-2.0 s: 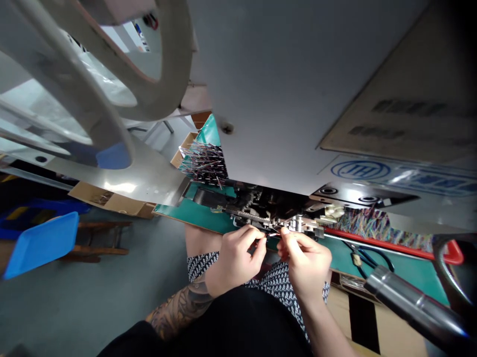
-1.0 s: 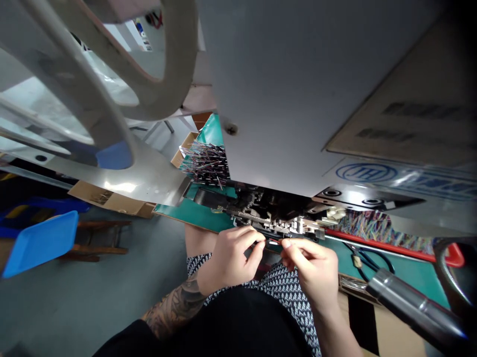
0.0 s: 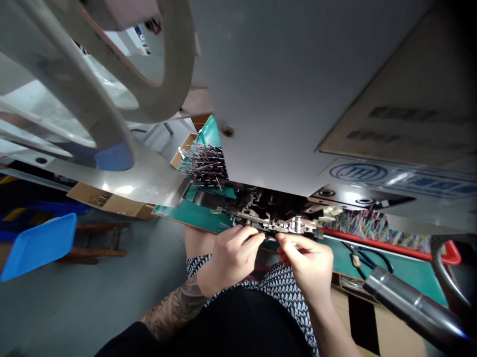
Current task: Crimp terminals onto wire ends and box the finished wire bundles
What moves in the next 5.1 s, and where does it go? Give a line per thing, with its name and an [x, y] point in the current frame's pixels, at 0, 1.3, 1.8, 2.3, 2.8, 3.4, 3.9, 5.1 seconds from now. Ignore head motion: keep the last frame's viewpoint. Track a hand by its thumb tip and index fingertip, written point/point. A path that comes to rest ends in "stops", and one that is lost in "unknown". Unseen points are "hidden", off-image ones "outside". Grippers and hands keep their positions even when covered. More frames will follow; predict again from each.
short black multi-wire cable: [270, 237] [272, 234] [270, 233] [268, 245] [267, 244] [273, 235] [271, 234] [275, 268]
left hand: [256, 239]/[265, 238] [261, 235]/[266, 237] [258, 234]/[265, 234] [257, 244]/[260, 249] [257, 241]/[260, 246] [262, 236]/[266, 239] [260, 233]/[263, 237] [266, 269]/[271, 271]
right hand: [278, 235]/[276, 241] [284, 232]/[282, 245] [281, 231]/[279, 246] [276, 246]/[275, 249] [277, 249]/[275, 249] [284, 233]/[283, 241] [283, 231]/[281, 242] [287, 255]/[296, 281]

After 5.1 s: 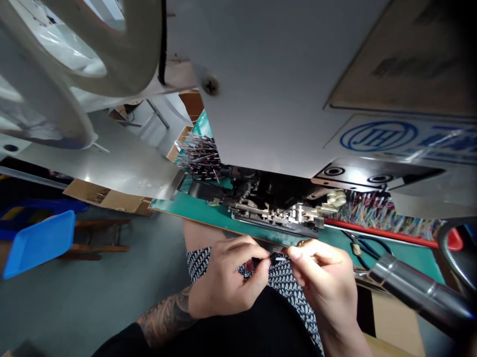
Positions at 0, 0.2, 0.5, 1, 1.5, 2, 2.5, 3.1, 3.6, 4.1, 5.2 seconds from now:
short black multi-wire cable: [274, 258] [275, 259] [275, 259] [269, 259] [271, 263] [280, 273] [283, 272] [279, 261] [271, 260] [268, 262] [267, 263]
dark-handled scissors: [362, 245] [362, 245] [362, 245] [362, 245] [362, 245] [362, 245] [362, 245] [362, 245] [335, 270] [315, 288] [304, 286]
left hand: [265, 260]/[271, 262] [266, 261]/[271, 262] [268, 263]/[273, 262] [273, 274]/[285, 242] [283, 270]/[295, 243] [294, 283]/[308, 246] [295, 282]/[310, 245] [295, 275]/[292, 263] [276, 251]/[276, 256] [273, 254]/[273, 259] [274, 261]/[273, 267]
right hand: [287, 245]/[296, 271] [288, 247]/[297, 275] [288, 246]/[298, 275] [280, 247]/[290, 272] [284, 253]/[283, 262] [295, 255]/[297, 276] [298, 253]/[300, 274] [288, 258]/[287, 260] unknown

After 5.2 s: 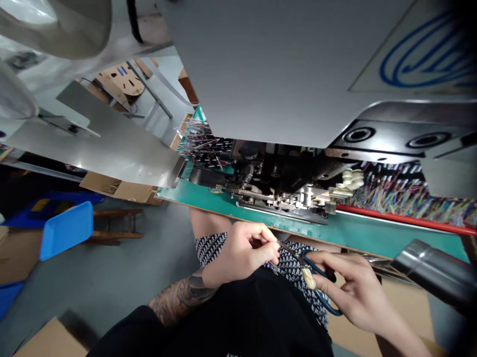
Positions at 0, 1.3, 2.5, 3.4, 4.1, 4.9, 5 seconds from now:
dark-handled scissors: [312, 272] [306, 271] [305, 269] [300, 268] [304, 270] [306, 276] [306, 275]
right hand: [310, 272]/[304, 260] [306, 274]/[305, 263] [309, 274]/[305, 263] [299, 273]/[301, 265] [301, 274]/[302, 263] [300, 276]/[298, 272] [300, 275]/[296, 272]

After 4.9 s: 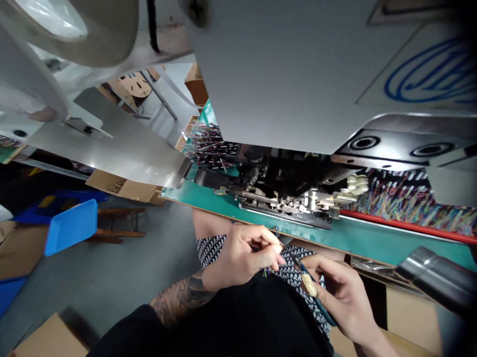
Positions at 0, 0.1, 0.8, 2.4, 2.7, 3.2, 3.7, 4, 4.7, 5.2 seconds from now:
short black multi-wire cable: [269, 252] [269, 252] [268, 250] [272, 254] [277, 251] [281, 236] [280, 221] [280, 220] [279, 219] [276, 231]
dark-handled scissors: [309, 280] [308, 279] [309, 273] [372, 239] stops
left hand: [283, 250]/[282, 254] [283, 250]/[282, 254] [281, 245]/[280, 251] [282, 242]/[276, 244] [287, 242]/[281, 244] [281, 251]/[288, 227] [272, 227]/[275, 229] [271, 224]/[275, 228] [271, 222]/[273, 227] [266, 231]/[271, 237]
right hand: [302, 280]/[300, 276] [302, 280]/[298, 276] [304, 278]/[305, 275] [345, 245]/[348, 240] [269, 253]/[273, 244] [297, 229]/[287, 241] [292, 211]/[288, 230] [292, 209]/[291, 235] [292, 208]/[290, 235] [281, 231]/[281, 234]

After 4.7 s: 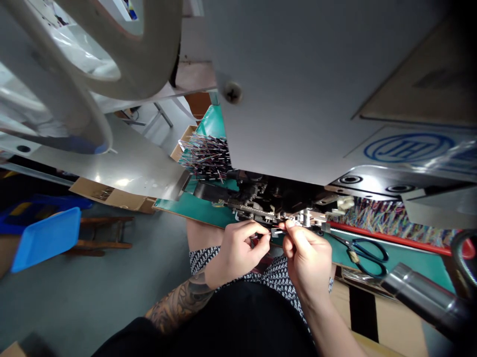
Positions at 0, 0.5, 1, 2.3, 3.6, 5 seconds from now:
short black multi-wire cable: [275, 232] [272, 244] [279, 259] [275, 259] [434, 225] hidden
left hand: [267, 235]/[269, 240] [263, 245]/[267, 251] [280, 276]/[270, 275] [278, 263]/[278, 261] [263, 281]/[264, 272] [210, 159]/[207, 163]
right hand: [287, 221]/[285, 248] [277, 244]/[277, 248] [288, 243]/[286, 244] [278, 264]/[274, 268] [443, 213]/[436, 217] [395, 250]/[384, 250]

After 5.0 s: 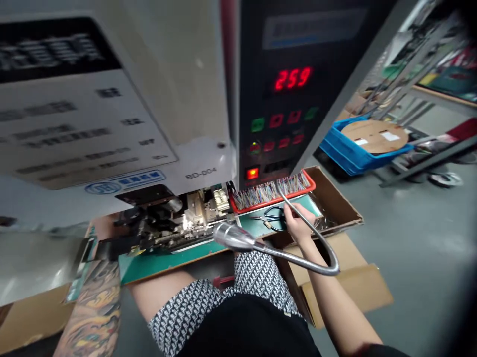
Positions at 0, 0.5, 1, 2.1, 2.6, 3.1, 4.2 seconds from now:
short black multi-wire cable: hidden [106, 260] [170, 277] [197, 264] [195, 259] [197, 249] [195, 250]
left hand: [126, 211]/[124, 216] [117, 255]/[111, 259] [172, 281]/[170, 286] [194, 273]/[194, 275] [189, 263]/[193, 266] [192, 253]/[193, 261] [192, 255]/[194, 260]

